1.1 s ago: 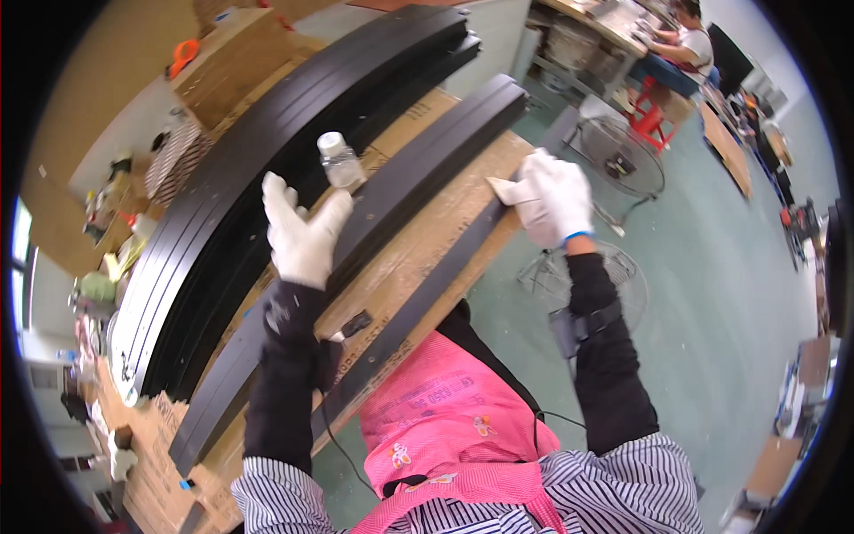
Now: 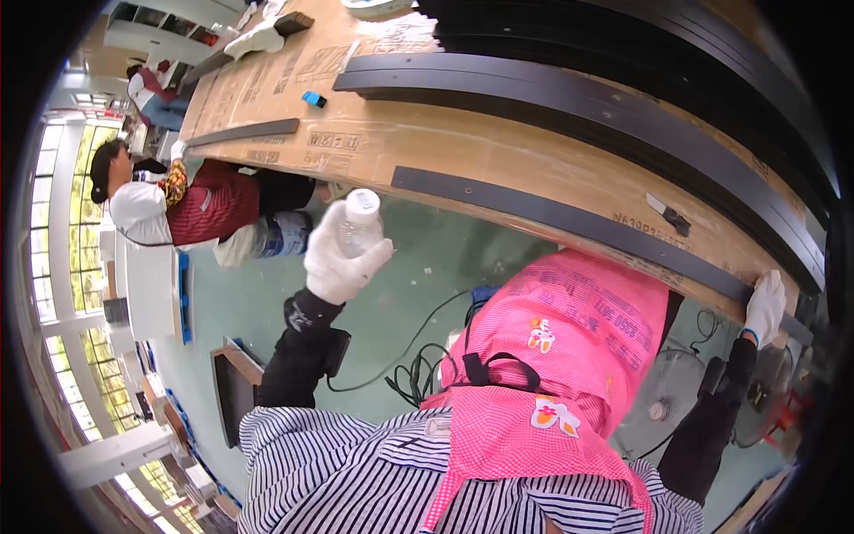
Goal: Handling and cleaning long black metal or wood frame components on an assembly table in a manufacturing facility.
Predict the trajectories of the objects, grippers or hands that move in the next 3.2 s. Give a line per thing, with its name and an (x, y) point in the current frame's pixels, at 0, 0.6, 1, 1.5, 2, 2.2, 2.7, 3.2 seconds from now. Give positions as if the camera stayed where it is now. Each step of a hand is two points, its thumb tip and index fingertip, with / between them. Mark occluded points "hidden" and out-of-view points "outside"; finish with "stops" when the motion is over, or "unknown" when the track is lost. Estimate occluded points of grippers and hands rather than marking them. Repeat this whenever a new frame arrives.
clear plastic bottle with white cap: (358, 228) (376, 202) (368, 195) (362, 199) (334, 128) (346, 115) (354, 120) (363, 114)
white wiping cloth: hidden hidden hidden hidden (679, 248) (551, 226) (492, 155) (475, 143)
left hand: (390, 237)/(373, 206) (379, 218)/(367, 196) (366, 208)/(359, 188) (363, 212)/(356, 190) (358, 120)/(338, 107) (365, 103)/(342, 92) (383, 146)/(357, 131) (388, 145)/(356, 123)
right hand: (770, 277)/(775, 279) (715, 245)/(725, 244) (715, 247)/(727, 242) (716, 246)/(728, 243) (692, 233)/(695, 220) (560, 224)/(556, 187) (443, 197)/(436, 188) (428, 189)/(427, 182)

